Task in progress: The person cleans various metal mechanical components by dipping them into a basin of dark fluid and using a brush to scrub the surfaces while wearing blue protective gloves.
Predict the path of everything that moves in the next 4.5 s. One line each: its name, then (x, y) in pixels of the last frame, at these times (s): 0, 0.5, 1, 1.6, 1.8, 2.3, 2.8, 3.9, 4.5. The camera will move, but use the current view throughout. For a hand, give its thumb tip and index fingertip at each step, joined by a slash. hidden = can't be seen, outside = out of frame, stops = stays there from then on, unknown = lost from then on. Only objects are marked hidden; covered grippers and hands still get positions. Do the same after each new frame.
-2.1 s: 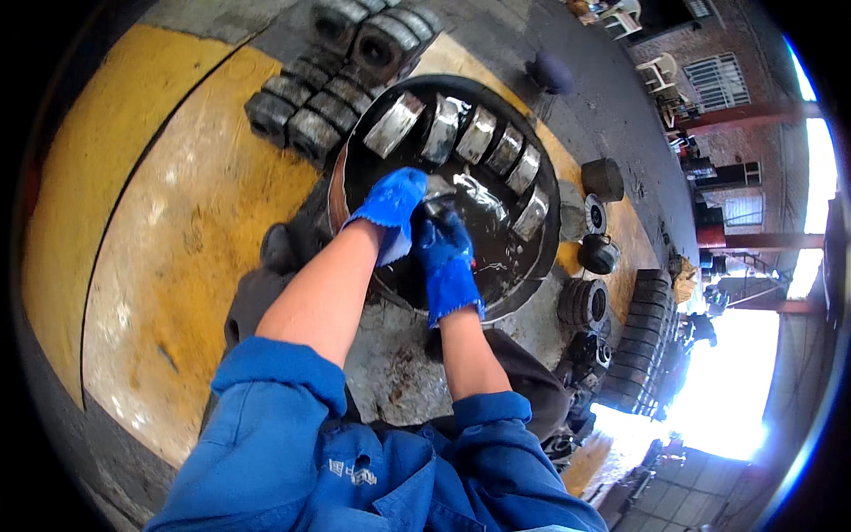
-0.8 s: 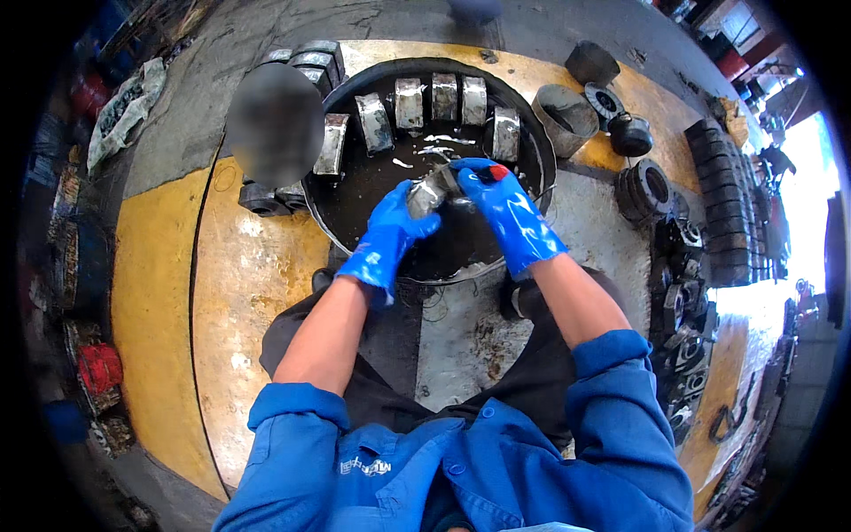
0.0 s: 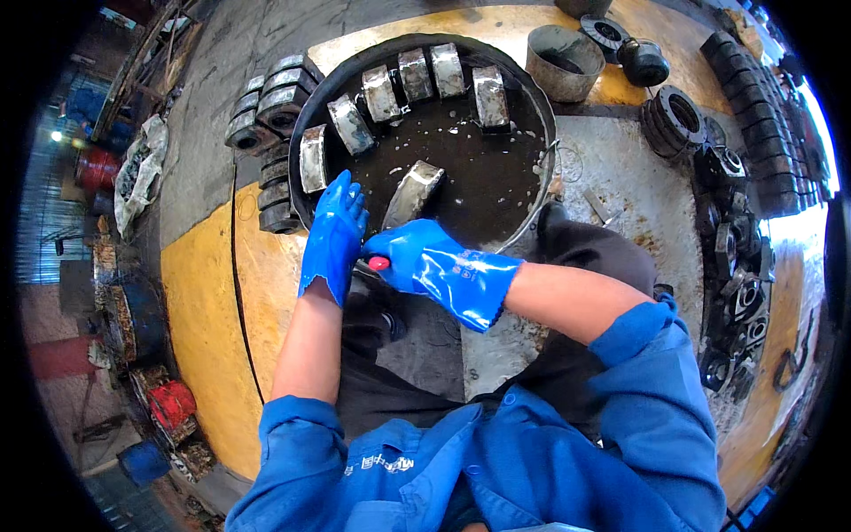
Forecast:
paintbrush with red-tipped black handle: (374, 253) (438, 153) (456, 147) (462, 172) (456, 159) (455, 159) (411, 169) (470, 133) (436, 156)
greasy metal block with round bore: (412, 196) (412, 196) (424, 187) (416, 189) (416, 190) (423, 186) (392, 199) (429, 201) (421, 211)
left hand: (343, 179)/(347, 169) (348, 174)/(353, 169) (433, 215)/(392, 176) (393, 218)/(392, 170) (393, 218)/(390, 171) (399, 216)/(384, 169) (383, 215)/(361, 176) (425, 207)/(447, 188) (410, 223)/(376, 184)
right hand: (383, 265)/(375, 253) (421, 151)/(429, 154) (446, 137)/(455, 140) (452, 164)/(458, 179) (449, 154)/(451, 171) (445, 152)/(451, 163) (407, 158)/(414, 161) (456, 129)/(458, 128) (423, 160)/(418, 154)

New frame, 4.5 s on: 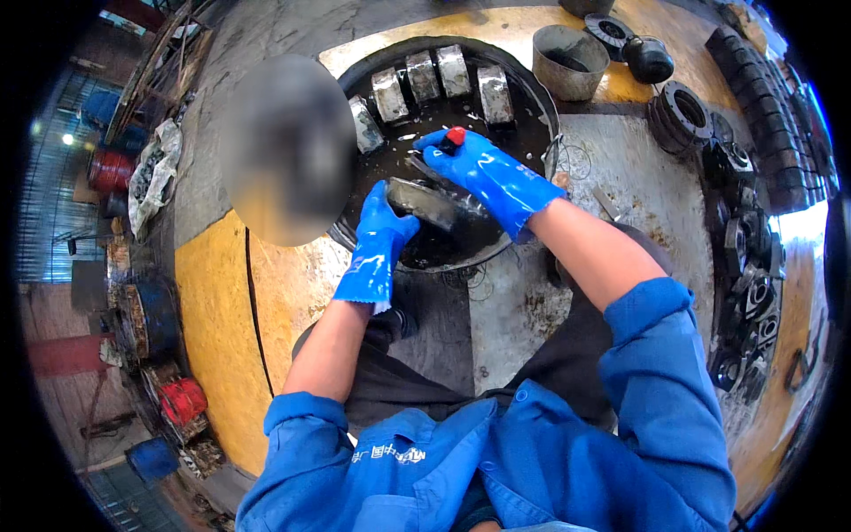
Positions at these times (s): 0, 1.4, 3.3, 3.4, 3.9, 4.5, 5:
paintbrush with red-tipped black handle: (437, 153) (470, 155) (448, 165) (441, 164) (388, 213) (413, 170) (438, 182)
greasy metal block with round bore: (424, 206) (429, 200) (399, 215) (393, 217) (393, 225) (400, 214) (395, 219)
left hand: (415, 220)/(381, 183) (405, 184)/(427, 182) (365, 199)/(393, 193) (363, 197)/(391, 192) (368, 197)/(388, 190) stops
right hand: (425, 157)/(420, 152) (456, 154)/(462, 154) (436, 157)/(442, 169) (431, 157)/(435, 172) (384, 214)/(375, 199) (404, 172)/(398, 166) (427, 180)/(435, 189)

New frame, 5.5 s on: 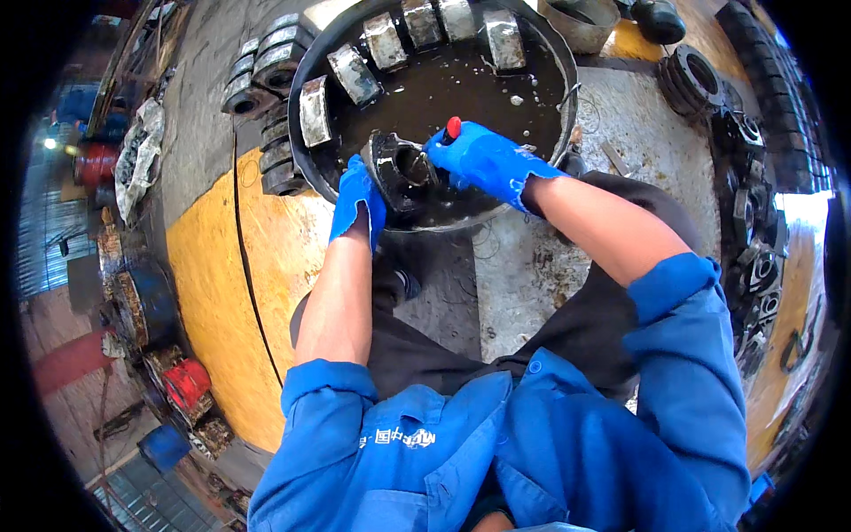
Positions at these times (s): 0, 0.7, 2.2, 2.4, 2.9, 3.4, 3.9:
paintbrush with red-tipped black handle: (439, 149) (432, 174) (458, 140) (454, 140) (441, 134) (450, 136) (433, 147)
right hand: (427, 153)/(436, 164) (442, 182)/(425, 178) (465, 119)/(454, 130) (464, 123)/(452, 134) (450, 117)/(437, 125) (452, 125)/(441, 131) (441, 128)/(430, 138)

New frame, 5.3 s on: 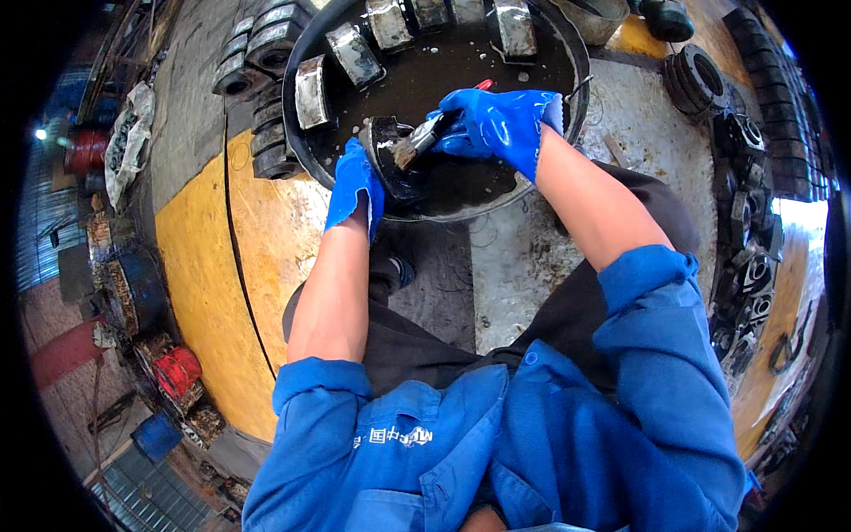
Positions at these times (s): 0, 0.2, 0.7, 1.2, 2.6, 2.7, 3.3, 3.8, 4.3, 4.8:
paintbrush with red-tipped black handle: (437, 125) (436, 122) (436, 130) (433, 125) (430, 154) (430, 153) (431, 158) (445, 118) (436, 123) (450, 114)
right hand: (440, 115)/(432, 116) (441, 109)/(430, 113) (444, 142)/(427, 117) (425, 121)/(412, 117) (453, 165)/(428, 162) (451, 166)/(421, 164) (446, 166)/(412, 160) (432, 116)/(427, 112) (430, 113)/(424, 109) (450, 98)/(440, 105)

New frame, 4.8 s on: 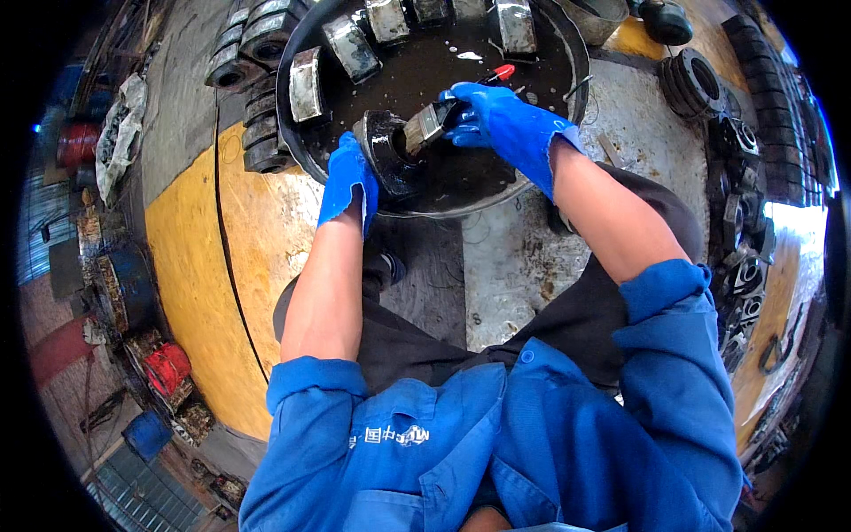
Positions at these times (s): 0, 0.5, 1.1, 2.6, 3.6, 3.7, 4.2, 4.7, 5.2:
paintbrush with red-tipped black handle: (449, 109) (432, 122) (424, 144) (425, 145) (446, 119) (435, 122) (433, 129) (426, 127) (418, 130)
left hand: (357, 132)/(378, 132) (355, 131)/(380, 127) (357, 131)/(378, 129) (361, 132)/(382, 126) (364, 135)/(375, 128) (368, 138)/(376, 130) (376, 138)/(378, 130) (359, 135)/(380, 133) (354, 130)/(377, 128)
right hand: (449, 94)/(439, 100) (437, 126)/(422, 112) (436, 157)/(414, 150) (438, 156)/(420, 141) (434, 123)/(424, 123) (435, 111)/(423, 117) (435, 136)/(426, 116) (425, 135)/(420, 123) (426, 144)/(417, 137)

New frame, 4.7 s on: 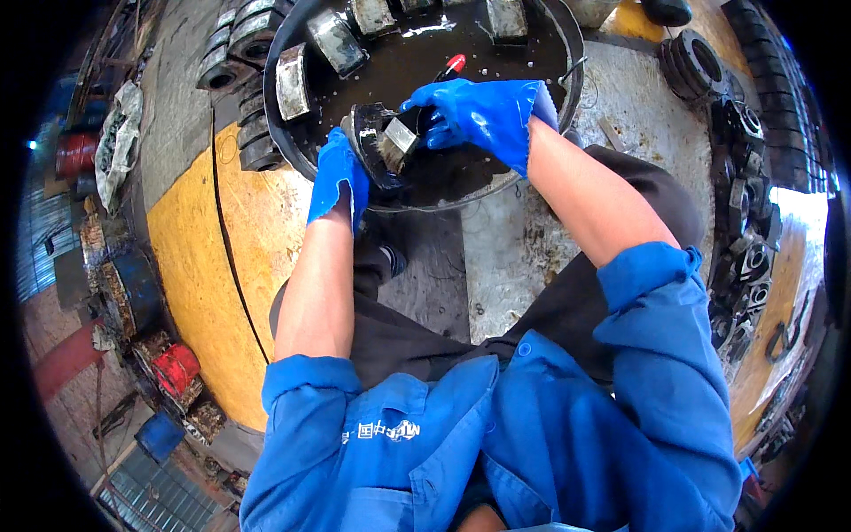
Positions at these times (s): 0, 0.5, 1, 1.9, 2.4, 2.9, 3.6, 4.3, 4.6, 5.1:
paintbrush with red-tipped black handle: (416, 117) (407, 121) (397, 108) (438, 106) (477, 70) (498, 50) (448, 92) (471, 72) (478, 67) (483, 45)
greasy metal block with round bore: (378, 145) (380, 144) (384, 142) (388, 152) (419, 143) (446, 104) (399, 137) (411, 128) (432, 143) (425, 128)
left hand: (349, 129)/(371, 125) (344, 124)/(368, 120) (347, 128)/(362, 127) (375, 96)/(388, 96) (439, 97)/(407, 81) (456, 132)/(429, 68) (383, 173)/(374, 107) (394, 160)/(383, 95) (451, 152)/(443, 82) (436, 148)/(435, 88)
right hand: (415, 126)/(410, 114) (416, 135)/(407, 128) (393, 110)/(384, 101) (430, 100)/(442, 112) (468, 61)/(477, 70) (486, 33)/(490, 48) (426, 72)/(436, 80) (451, 64)/(461, 67) (464, 56)/(469, 57) (466, 35)/(481, 47)

